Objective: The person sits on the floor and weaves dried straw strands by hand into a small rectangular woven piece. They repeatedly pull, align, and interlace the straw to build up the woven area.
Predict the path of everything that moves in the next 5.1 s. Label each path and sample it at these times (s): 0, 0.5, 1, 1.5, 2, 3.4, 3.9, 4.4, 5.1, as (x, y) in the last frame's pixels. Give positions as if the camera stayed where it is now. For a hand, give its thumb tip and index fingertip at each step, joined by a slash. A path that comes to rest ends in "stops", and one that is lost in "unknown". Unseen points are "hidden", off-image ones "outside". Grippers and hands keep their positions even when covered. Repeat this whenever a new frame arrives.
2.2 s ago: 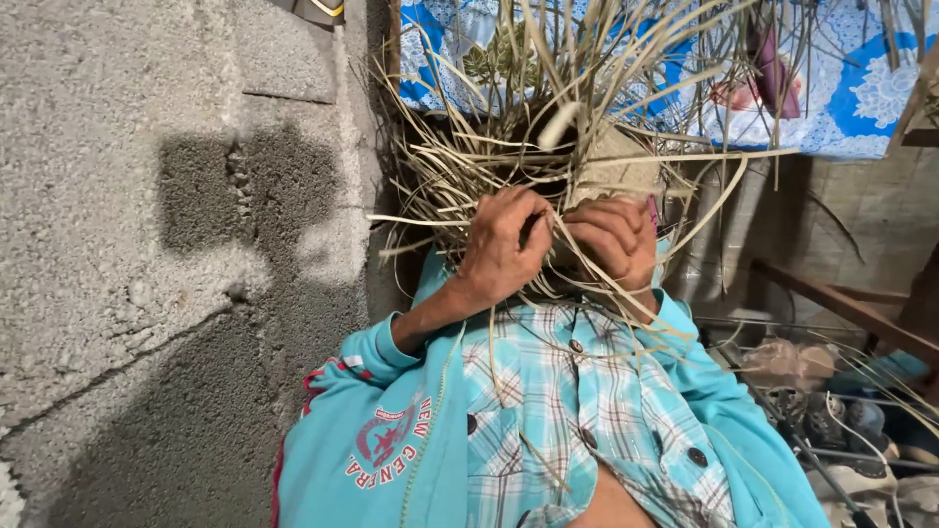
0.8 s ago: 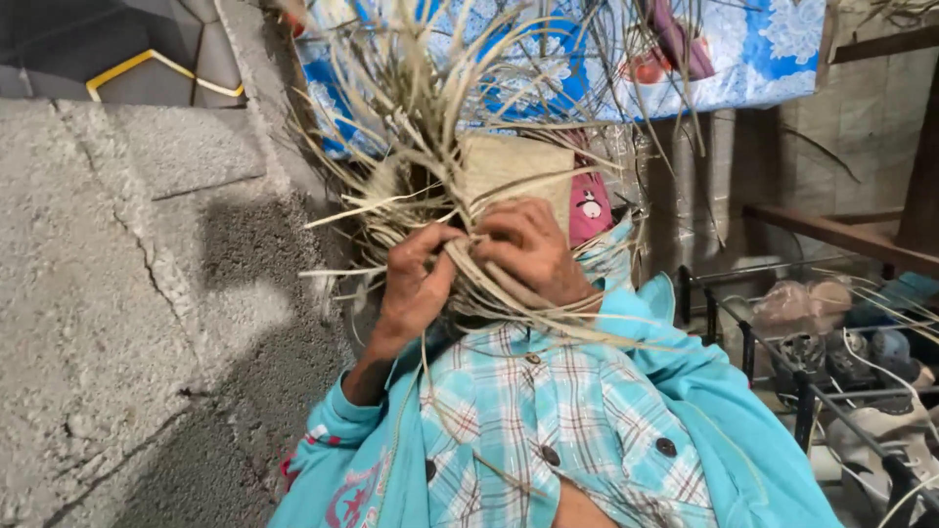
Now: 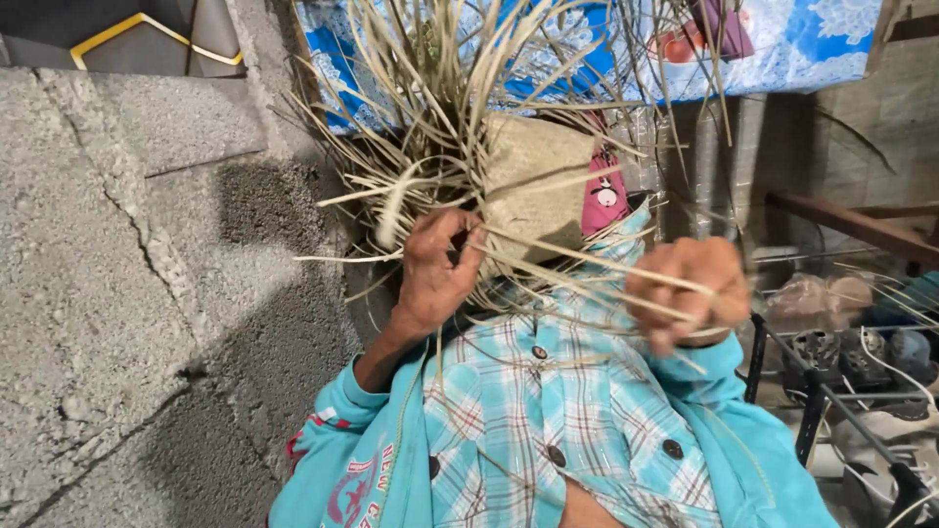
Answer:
woven straw piece with loose strands: (516, 183) (512, 187) (499, 183) (499, 179) (493, 164) (500, 178) (496, 193) (474, 190) (472, 188)
left hand: (480, 230)/(478, 232) (465, 220)/(463, 250) (461, 213)/(467, 220) (460, 220)/(439, 225) (444, 234)/(444, 225) (440, 209)/(444, 211) (465, 222)/(440, 245) (434, 220)/(432, 222) (433, 214)/(435, 203)
right hand: (703, 323)/(675, 344) (610, 218)/(596, 210) (636, 197)/(644, 172) (500, 277)/(480, 252) (451, 243)/(445, 219) (469, 352)/(481, 336) (570, 233)/(565, 218) (581, 179)/(564, 162) (567, 160)/(545, 148)

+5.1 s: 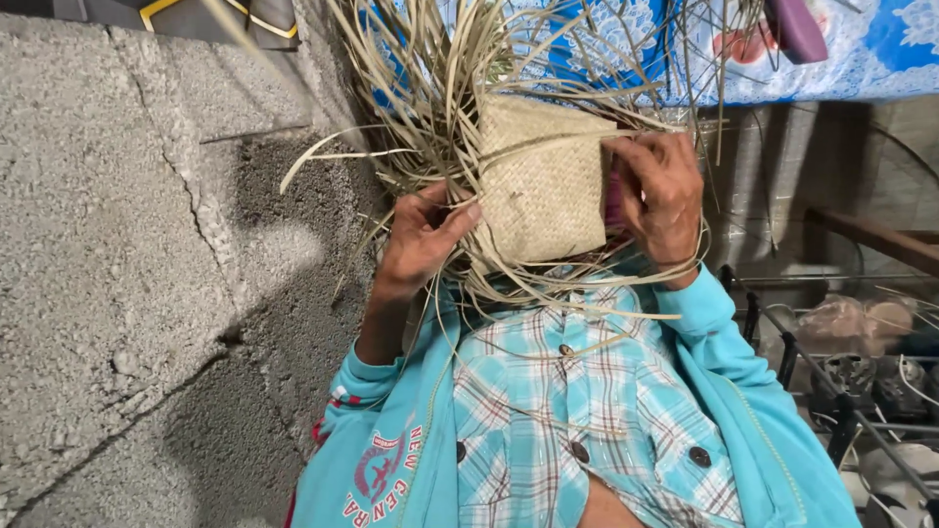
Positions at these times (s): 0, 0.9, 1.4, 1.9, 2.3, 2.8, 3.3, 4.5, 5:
woven straw piece with loose strands: (525, 179) (539, 177) (542, 181) (531, 194) (537, 185) (538, 178) (538, 164) (557, 170) (558, 172)
left hand: (486, 202)/(488, 192) (499, 197)/(494, 207) (509, 198)/(480, 230) (493, 229)/(483, 242) (481, 222)/(480, 247) (480, 239)/(482, 247) (482, 242)/(487, 246) (512, 241)/(522, 242) (520, 255)/(518, 255)
right hand: (625, 158)/(604, 144) (654, 196)/(627, 183) (625, 218)/(605, 222) (563, 146)/(544, 128) (554, 235)/(549, 216) (486, 255)/(481, 238) (484, 263)/(485, 244) (522, 278)/(520, 259) (530, 268)/(529, 242)

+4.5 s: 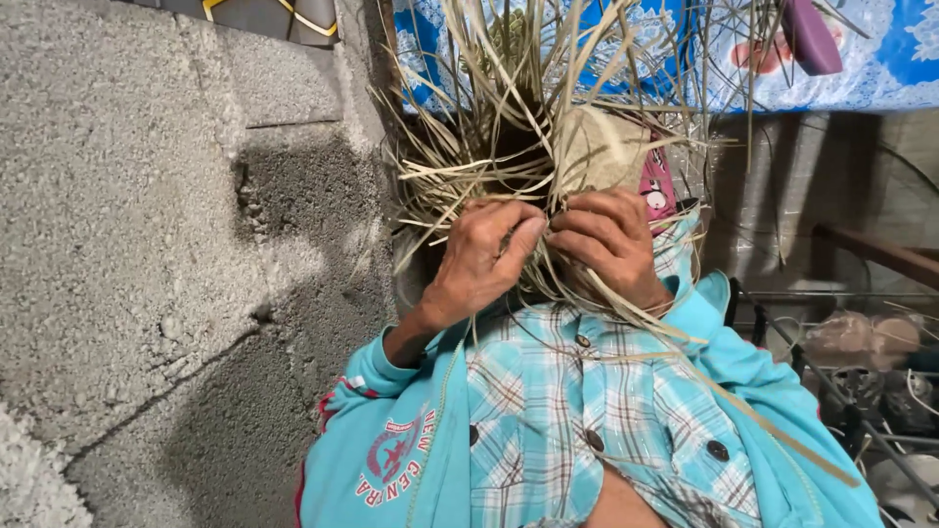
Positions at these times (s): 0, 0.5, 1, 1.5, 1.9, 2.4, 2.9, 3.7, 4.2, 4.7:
woven straw piece with loose strands: (587, 155) (587, 158) (586, 161) (591, 151) (586, 146) (591, 145) (582, 154) (574, 173) (553, 180) (551, 171)
left hand: (541, 223)/(549, 224) (545, 239)/(544, 238) (541, 224)/(550, 226) (540, 225)/(552, 218) (557, 228)/(553, 225) (546, 221)/(548, 211) (545, 209)/(541, 203) (547, 204)/(535, 219) (514, 227)/(499, 243) (494, 227)/(496, 230)
right hand: (550, 255)/(547, 240) (558, 246)/(556, 224) (560, 244)/(558, 232) (561, 228)/(564, 214) (560, 209)/(564, 200) (581, 211)/(587, 191) (620, 225)/(587, 254) (511, 317)/(493, 305) (480, 322)/(465, 304) (518, 272)/(518, 254)

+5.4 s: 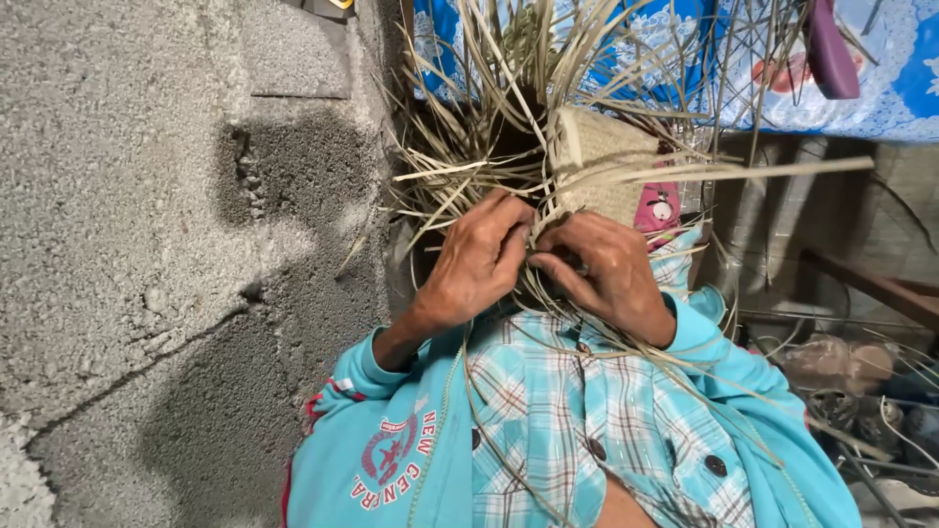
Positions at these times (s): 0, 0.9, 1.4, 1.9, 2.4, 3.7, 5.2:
woven straw piece with loose strands: (587, 167) (593, 162) (596, 167) (597, 165) (601, 165) (609, 165) (599, 176)
left hand: (524, 230)/(531, 229) (550, 240)/(555, 235) (551, 224)/(558, 235) (556, 225)/(559, 230) (564, 231)/(565, 235) (574, 230)/(573, 227) (557, 243)/(564, 229)
right hand: (531, 260)/(539, 249) (583, 232)/(583, 230) (568, 269)/(568, 264) (580, 242)/(585, 238) (572, 252)/(577, 250) (579, 254)/(586, 261) (574, 265)/(579, 262)

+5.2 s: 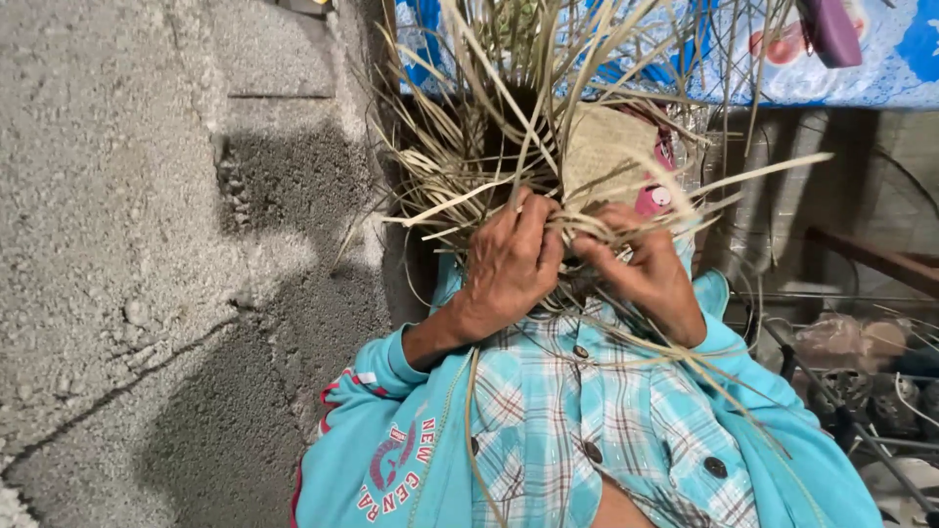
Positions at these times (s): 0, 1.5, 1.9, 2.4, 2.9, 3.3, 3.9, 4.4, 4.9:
woven straw piece with loose strands: (590, 158) (600, 163) (606, 160) (612, 159) (606, 176) (607, 145) (606, 148) (610, 171) (614, 177)
left hand: (550, 231)/(557, 216) (559, 185)/(554, 194) (569, 188)/(566, 184) (577, 185)/(573, 173) (567, 187)/(556, 178) (574, 198)/(577, 187) (569, 176)/(568, 182) (587, 191)/(565, 206) (605, 213)/(582, 211)
right hand: (569, 253)/(574, 249) outside/(902, 275) (723, 139)/(658, 197) (720, 165)/(637, 206) (667, 274)/(720, 291) (591, 204)/(583, 179) (588, 205)/(589, 200) (585, 328)/(580, 316) (526, 346)/(515, 341)

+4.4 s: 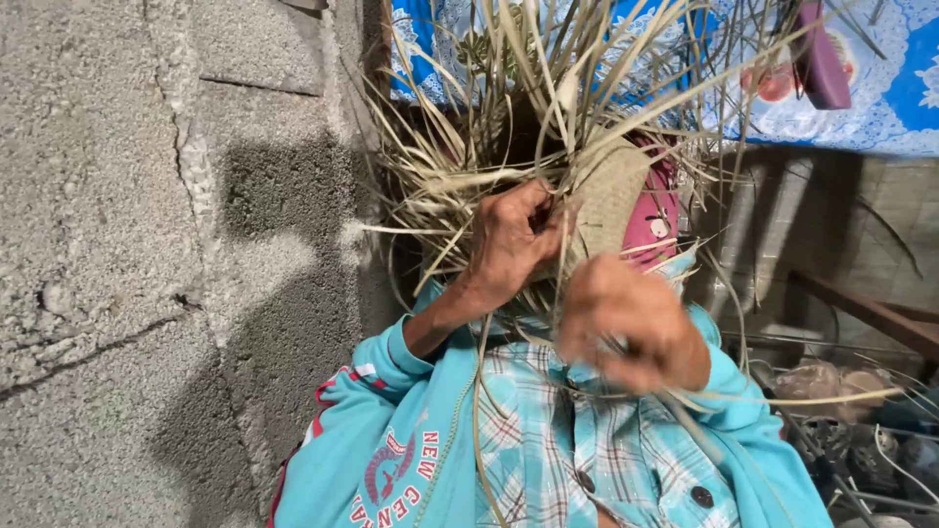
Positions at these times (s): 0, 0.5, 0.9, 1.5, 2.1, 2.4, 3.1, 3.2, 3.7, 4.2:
woven straw piece with loose strands: (596, 188) (598, 192) (583, 191) (579, 174) (581, 177) (582, 170) (581, 167) (584, 168) (589, 183) (597, 177)
left hand: (571, 208)/(547, 222) (587, 232)/(564, 228) (541, 200)/(536, 214) (522, 214)/(518, 216) (520, 221)/(526, 221) (519, 221)/(528, 224) (523, 212)/(532, 213) (530, 216)/(533, 216) (551, 229)/(553, 238) (556, 248)/(553, 247)
right hand: (558, 352)/(554, 339) (493, 367)/(481, 361) (727, 465)/(718, 467) (575, 237)/(576, 202) (563, 273)/(556, 242) (567, 236)/(560, 208) (549, 238)/(549, 230) (553, 239)/(553, 234) (554, 263)/(566, 252) (592, 249)/(590, 261)

